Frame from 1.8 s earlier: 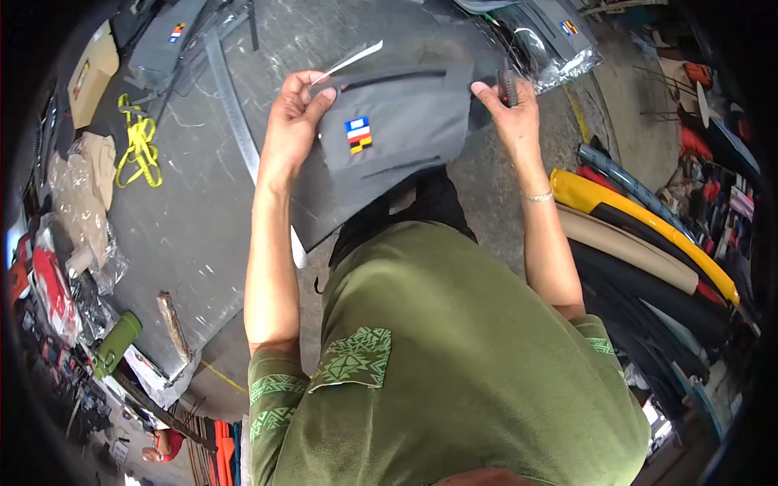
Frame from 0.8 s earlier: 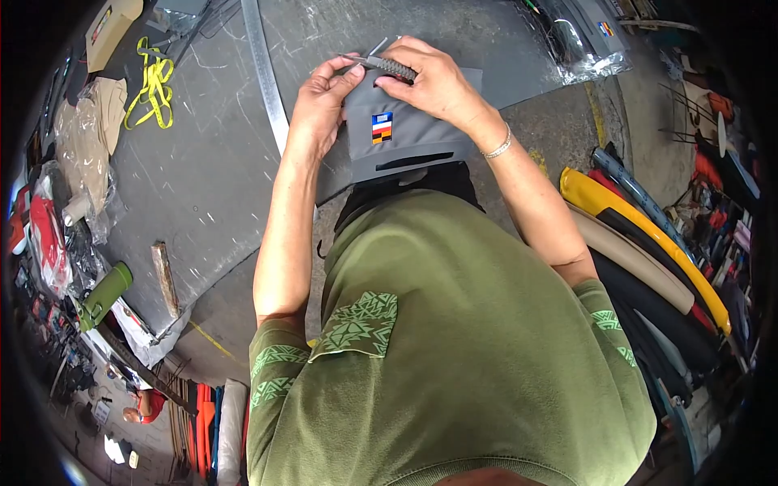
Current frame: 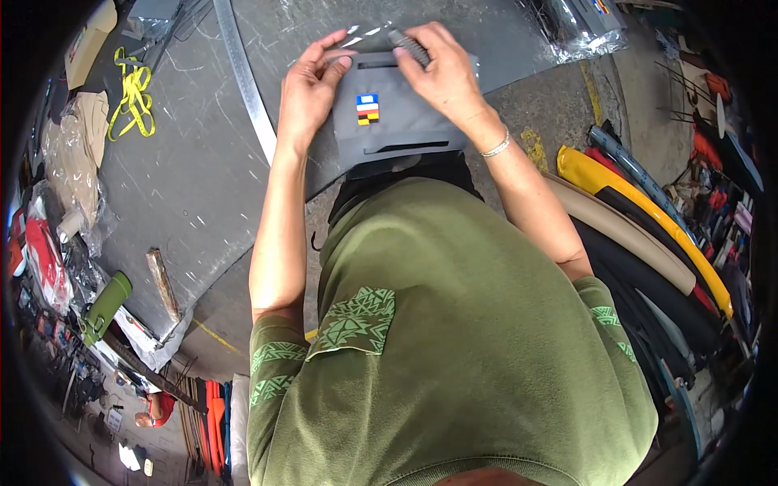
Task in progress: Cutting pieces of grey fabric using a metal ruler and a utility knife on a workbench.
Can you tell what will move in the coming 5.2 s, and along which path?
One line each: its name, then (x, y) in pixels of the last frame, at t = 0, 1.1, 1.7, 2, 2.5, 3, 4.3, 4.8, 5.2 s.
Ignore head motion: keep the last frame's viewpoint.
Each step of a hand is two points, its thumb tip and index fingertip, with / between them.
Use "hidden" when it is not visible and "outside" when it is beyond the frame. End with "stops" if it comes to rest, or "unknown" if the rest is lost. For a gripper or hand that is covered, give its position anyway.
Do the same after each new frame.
grey fabric panel with flag patch: (405, 109) (354, 74) (354, 88) (360, 85) (367, 66) (367, 66) (392, 62) stops
grey utility knife: (408, 46) (475, 127) (472, 125) (483, 122) (483, 112) (520, 61) (499, 34) (422, 25) (419, 23)
left hand: (352, 58)/(347, 35) (348, 69)/(326, 42) (359, 78)/(338, 49) (379, 108)/(349, 42) (318, 91)/(276, 73) (376, 134)/(356, 109) (400, 78)/(368, 51) unknown
right hand: (403, 54)/(410, 35) (459, 133)/(462, 132) (467, 131)/(467, 136) (477, 125)/(478, 117) (479, 118)/(479, 104) (512, 65)/(503, 60) (502, 51)/(494, 40) (437, 42)/(427, 11) (436, 41)/(427, 10)

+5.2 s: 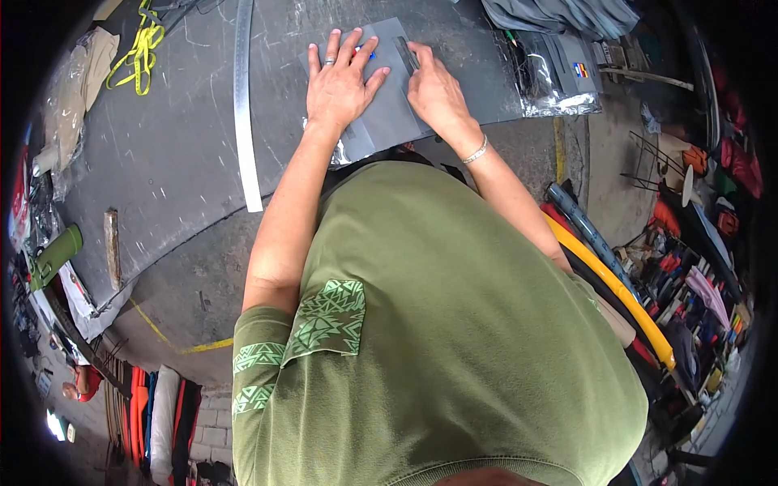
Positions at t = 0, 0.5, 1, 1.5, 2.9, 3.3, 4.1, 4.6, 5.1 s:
grey fabric panel with flag patch: (375, 88) (376, 90) (380, 88) (425, 83) (430, 94) (425, 90) (416, 83) (420, 81) (403, 83)
grey utility knife: (408, 56) (407, 55) (413, 58) (410, 80) (390, 72) (389, 74) (461, 78) (481, 84) (472, 84)
right hand: (418, 75)/(419, 45) (417, 76)/(420, 44) (425, 77)/(421, 49) (413, 100)/(413, 71) (397, 95)/(397, 63) (393, 97)/(396, 63) (450, 87)/(467, 79) (472, 90)/(485, 83) (466, 93)/(479, 85)

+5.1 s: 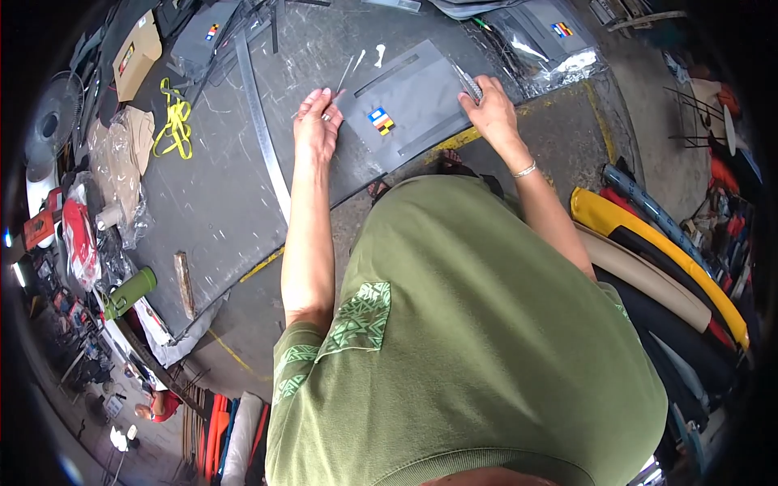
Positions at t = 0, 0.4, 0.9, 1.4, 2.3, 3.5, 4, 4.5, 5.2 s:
grey fabric panel with flag patch: (402, 103) (403, 104) (404, 104) (406, 113) (390, 123) (406, 104) stops
grey utility knife: (469, 84) (471, 84) (473, 82) (394, 79) (435, 72) (398, 111) (393, 107) (424, 161) (395, 169)
long metal ruler: (260, 128) (260, 128) (260, 128) (260, 128) (260, 128) (260, 128) (260, 128) (264, 139) (325, 106)
left hand: (329, 87)/(323, 88) (350, 91)/(327, 82) (352, 104)/(328, 104) (369, 100)/(352, 89) (341, 106)/(335, 99) (375, 134)/(349, 111) (363, 135)/(342, 107) (303, 235)/(292, 238) (408, 213)/(400, 206)
right hand: (466, 95)/(477, 83) (466, 95)/(477, 84) (465, 90)/(480, 77) (380, 97)/(389, 90) (416, 89)/(422, 86) (408, 127)/(400, 99) (398, 123)/(396, 98) (413, 169)/(416, 162) (398, 187)/(395, 144)

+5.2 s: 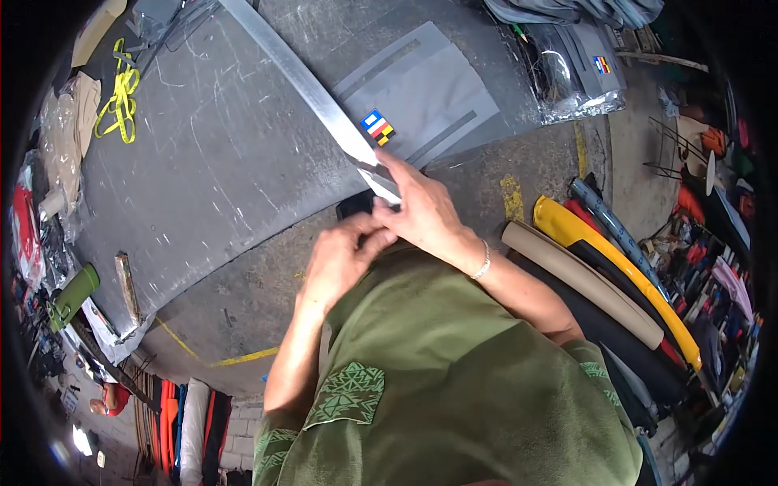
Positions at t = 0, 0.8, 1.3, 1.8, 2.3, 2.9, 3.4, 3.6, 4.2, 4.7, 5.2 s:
grey utility knife: (382, 180) (409, 204) (406, 200) (405, 195) (406, 196) (407, 197) (410, 196) stops
long metal ruler: (311, 92) (324, 102) (325, 98) (327, 96) (330, 100) stops
left hand: (391, 235)/(381, 223) (354, 130)/(317, 87) (358, 132)/(322, 87) (355, 134)/(326, 90) (357, 139)/(327, 97) (360, 141)/(327, 96) unknown
right hand: (382, 202)/(387, 150) (410, 209)/(408, 169) (407, 207)/(405, 165) (399, 205)/(403, 162) (408, 205)/(401, 161) stops

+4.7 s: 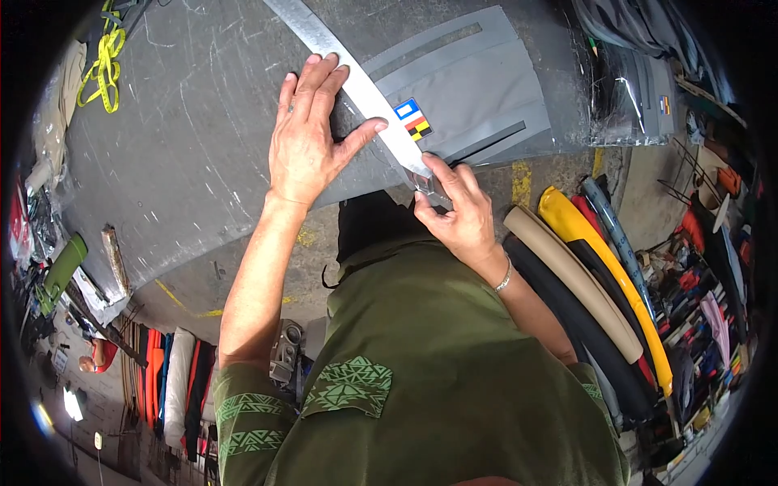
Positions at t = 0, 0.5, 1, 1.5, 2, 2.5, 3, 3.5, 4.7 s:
grey utility knife: (433, 191) (433, 192) (432, 191) (471, 180) (398, 102) (397, 102) (397, 101) (393, 101) (450, 200)
long metal ruler: (359, 84) (359, 85) (361, 89) (383, 129) (380, 128) (376, 126) (373, 126) (373, 126) (383, 139)
right hand: (428, 197)/(432, 156) (427, 199)/(431, 154) (427, 198)/(432, 154) (459, 185)/(474, 145) (420, 133)/(409, 89) (419, 134)/(403, 88) (420, 133)/(403, 91) (420, 141)/(402, 86) (434, 207)/(465, 185)

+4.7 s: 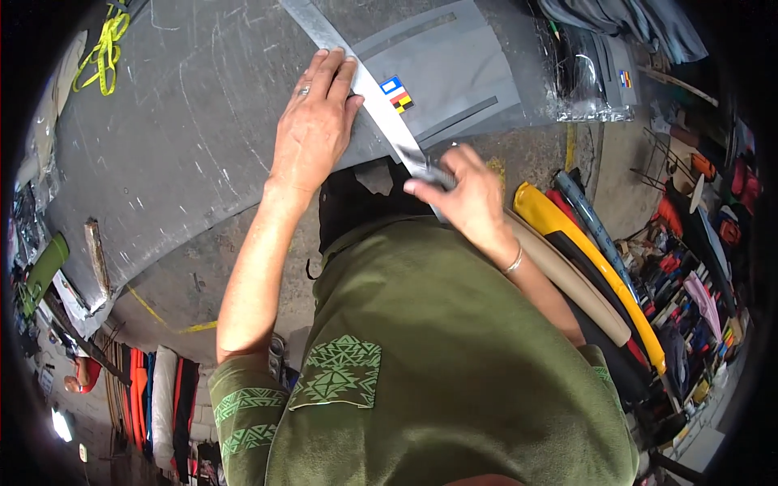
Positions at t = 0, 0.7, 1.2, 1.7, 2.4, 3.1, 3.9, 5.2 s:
grey fabric panel with flag patch: (428, 79) (375, 120) (355, 126) (356, 123) (356, 123) (358, 124) (365, 120) (381, 149)
grey utility knife: (433, 175) (539, 114) (408, 81) (398, 78) (397, 78) (396, 80) (499, 57) (536, 90)
long metal ruler: (374, 101) (488, 52) (490, 64) stops
left hand: (364, 96)/(353, 61) (313, 80)/(339, 44) (352, 61)/(363, 39) (353, 70)/(361, 45) (350, 66)/(362, 46) (353, 65)/(363, 46) (349, 59)/(345, 26) (333, 76)/(324, 61)
right hand: (418, 182)/(446, 161) (521, 107)/(543, 105) (429, 103)/(418, 69) (416, 98)/(405, 66) (419, 103)/(406, 72) (413, 109)/(402, 67) (493, 75)/(498, 39) (405, 78)/(406, 85)

